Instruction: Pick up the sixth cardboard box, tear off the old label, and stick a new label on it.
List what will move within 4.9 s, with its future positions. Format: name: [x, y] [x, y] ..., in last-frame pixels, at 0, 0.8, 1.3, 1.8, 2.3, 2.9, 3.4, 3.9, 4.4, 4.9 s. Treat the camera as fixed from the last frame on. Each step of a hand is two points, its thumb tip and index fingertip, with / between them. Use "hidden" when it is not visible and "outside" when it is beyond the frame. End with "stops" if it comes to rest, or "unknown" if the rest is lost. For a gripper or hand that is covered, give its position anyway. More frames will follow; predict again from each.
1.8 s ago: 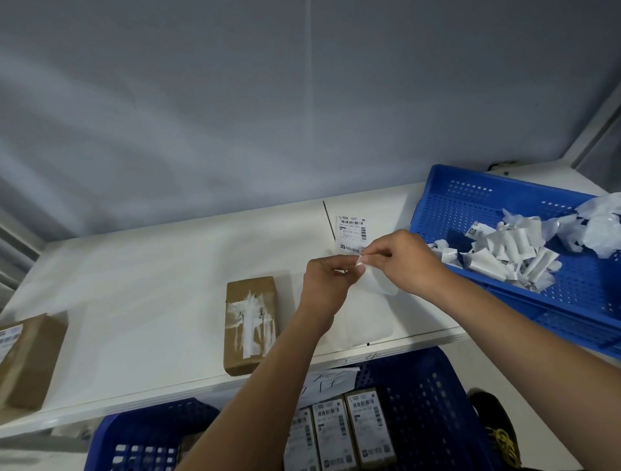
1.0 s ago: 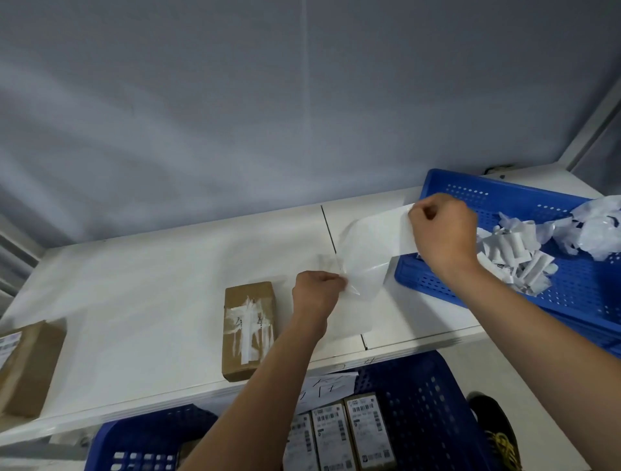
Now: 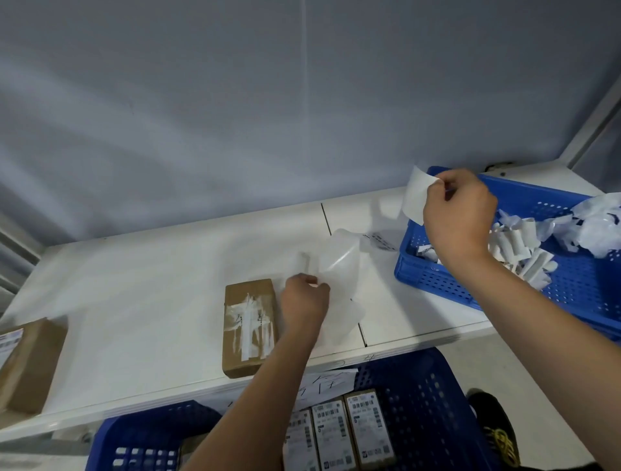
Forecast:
white shipping label: [420, 195] [392, 203] [360, 226] [251, 248] [199, 321] [250, 294] [247, 307] [246, 315] stops
translucent label backing strip: [337, 272] [328, 276] [360, 297] [351, 279] stops
left hand: [321, 284]/[317, 279] [295, 287]/[283, 275] [333, 268]/[334, 263] [246, 281]/[258, 291] [190, 332]/[202, 336] [228, 329]/[234, 334] [231, 344]/[228, 346] stops
right hand: [443, 181]/[436, 180] [418, 191]/[410, 191] [378, 215]/[369, 216] [255, 301]/[258, 295] [217, 357]/[222, 346] [272, 292]/[272, 292] [274, 300]/[266, 307] [268, 301]/[267, 313] [271, 305]/[278, 316] [272, 306]/[278, 317]

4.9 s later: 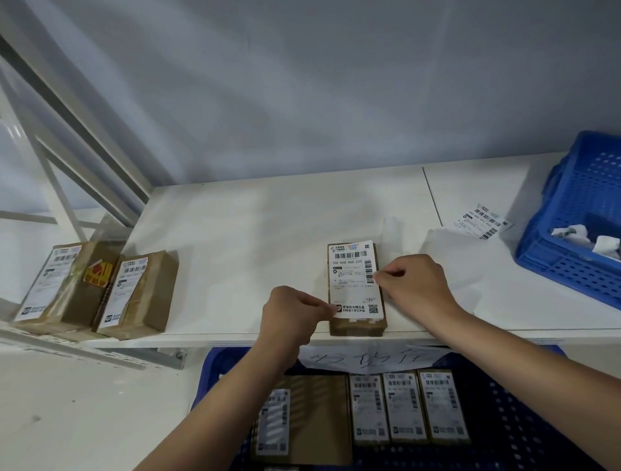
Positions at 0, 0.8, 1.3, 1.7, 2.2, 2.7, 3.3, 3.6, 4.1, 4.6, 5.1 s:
small cardboard box with torn label residue: [356, 289] [356, 289] [356, 289] [356, 289] [356, 289] [356, 289] [356, 289] [356, 289] [355, 288] [358, 286] [377, 284]
white shipping label: [355, 281] [355, 281] [355, 282] [355, 282] [355, 282] [354, 283] [354, 283] [355, 283] [354, 282] [359, 280] [377, 279]
left hand: [335, 303]/[331, 308] [334, 305]/[332, 309] [336, 307]/[334, 311] [335, 309]/[332, 312] [334, 310]/[332, 312] [337, 309]/[324, 296] [335, 314]/[329, 296] [335, 314]/[330, 298] [335, 314]/[332, 300] [341, 300]/[338, 285] [366, 312]/[335, 292]
right hand: [380, 272]/[383, 284] [378, 273]/[382, 283] [377, 277]/[384, 288] [375, 276]/[384, 287] [375, 276]/[387, 288] [375, 277]/[384, 292] [365, 279]/[379, 263] [359, 288]/[366, 275] [357, 299]/[367, 275] [360, 279]/[363, 279] [388, 327]/[389, 266]

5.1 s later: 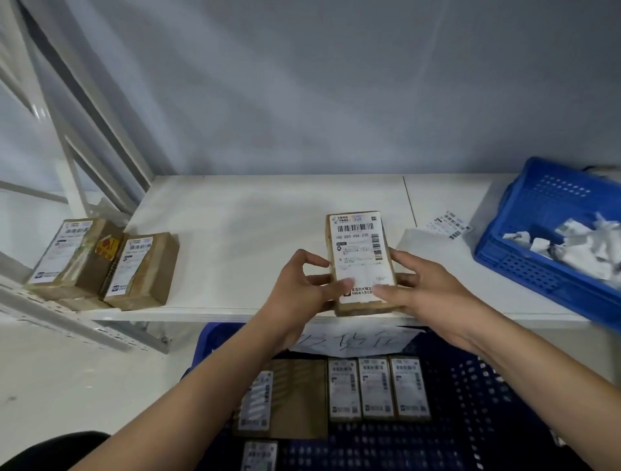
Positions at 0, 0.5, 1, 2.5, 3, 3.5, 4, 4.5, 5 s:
small cardboard box with torn label residue: [361, 262] [357, 306] [372, 306] [369, 317] [365, 313] [361, 306] [375, 281] [361, 268] [363, 264]
white shipping label: [362, 257] [356, 306] [372, 307] [368, 317] [365, 316] [361, 309] [374, 282] [361, 268] [362, 264]
left hand: [352, 282]/[327, 267] [351, 290]/[329, 250] [361, 280]/[356, 252] [361, 279]/[352, 269] [357, 271]/[339, 263] [348, 267]/[328, 248] [366, 312]/[355, 288] [353, 293]/[347, 280] [361, 306]/[350, 277]
right hand: [369, 295]/[372, 248] [376, 342]/[375, 283] [367, 282]/[368, 270] [371, 269]/[362, 278] [372, 270]/[367, 274] [364, 277]/[362, 278] [387, 250]/[380, 263] [360, 302]/[358, 280] [363, 294]/[364, 271]

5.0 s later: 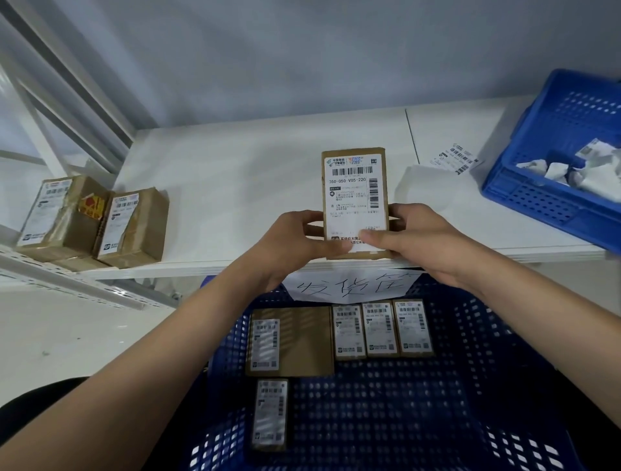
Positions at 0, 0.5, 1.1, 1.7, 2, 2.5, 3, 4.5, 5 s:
small cardboard box with torn label residue: [356, 203] [359, 204] [356, 214] [362, 230] [363, 236] [362, 243] [351, 284] [307, 409] [296, 412]
white shipping label: [355, 203] [359, 203] [356, 214] [363, 231] [362, 237] [362, 245] [351, 285] [307, 412] [296, 412]
left hand: [354, 246]/[343, 219] [340, 221]/[336, 221] [334, 229]/[327, 206] [342, 248]/[331, 212] [342, 254]/[331, 217] [345, 259]/[333, 227] [333, 297]/[325, 262] [285, 414]/[290, 421] unknown
right hand: [356, 235]/[358, 211] [372, 209]/[370, 208] [369, 211]/[372, 205] [373, 214]/[381, 205] [373, 219]/[384, 212] [366, 223]/[378, 227] [352, 266]/[363, 261] [302, 410]/[320, 398] [298, 405]/[310, 397]

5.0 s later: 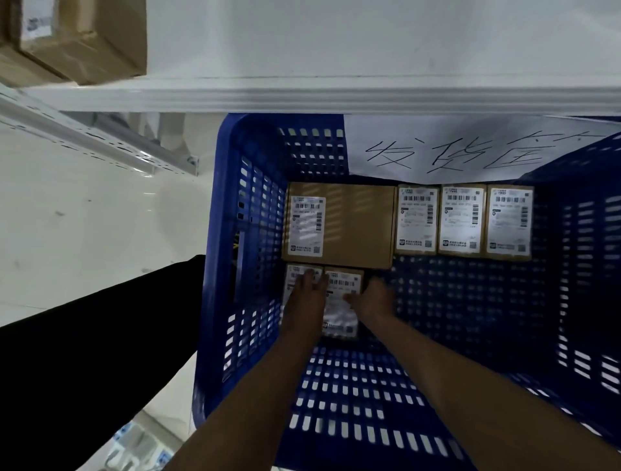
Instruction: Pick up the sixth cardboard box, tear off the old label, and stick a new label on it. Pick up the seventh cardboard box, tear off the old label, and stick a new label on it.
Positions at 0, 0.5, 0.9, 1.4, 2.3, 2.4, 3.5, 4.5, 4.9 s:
taped cardboard box with label and handwriting: [82, 37] [82, 37] [82, 37] [82, 37] [82, 37] outside hidden outside [607, 162]
right hand: [344, 297]/[356, 290] [341, 296]/[351, 288] [352, 266]/[360, 271] [331, 186]/[343, 154] [25, 48]/outside [23, 48]/outside unknown

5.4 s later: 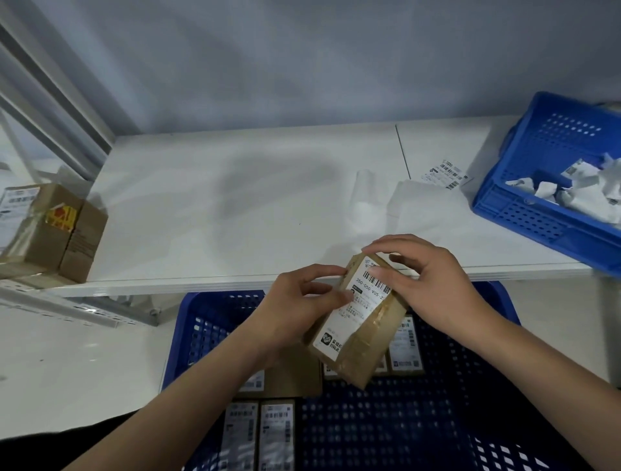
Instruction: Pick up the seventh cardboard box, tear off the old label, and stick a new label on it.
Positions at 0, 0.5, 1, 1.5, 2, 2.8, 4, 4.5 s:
taped cardboard box with label and handwriting: [356, 319] [359, 313] [362, 297] [355, 300] [363, 315] [360, 313] [368, 307] [363, 290]
left hand: [352, 290]/[352, 267] [352, 279]/[354, 260] [360, 269]/[360, 249] [355, 275]/[353, 252] [367, 293]/[350, 260] [361, 294]/[337, 252] [362, 287]/[353, 247] [362, 276]/[343, 237]
right hand: [369, 269]/[361, 250] [375, 262]/[369, 252] [381, 247]/[378, 237] [377, 253]/[380, 252] [374, 263]/[375, 263] [359, 270]/[358, 265] [379, 266]/[373, 267] [370, 256]/[369, 254]

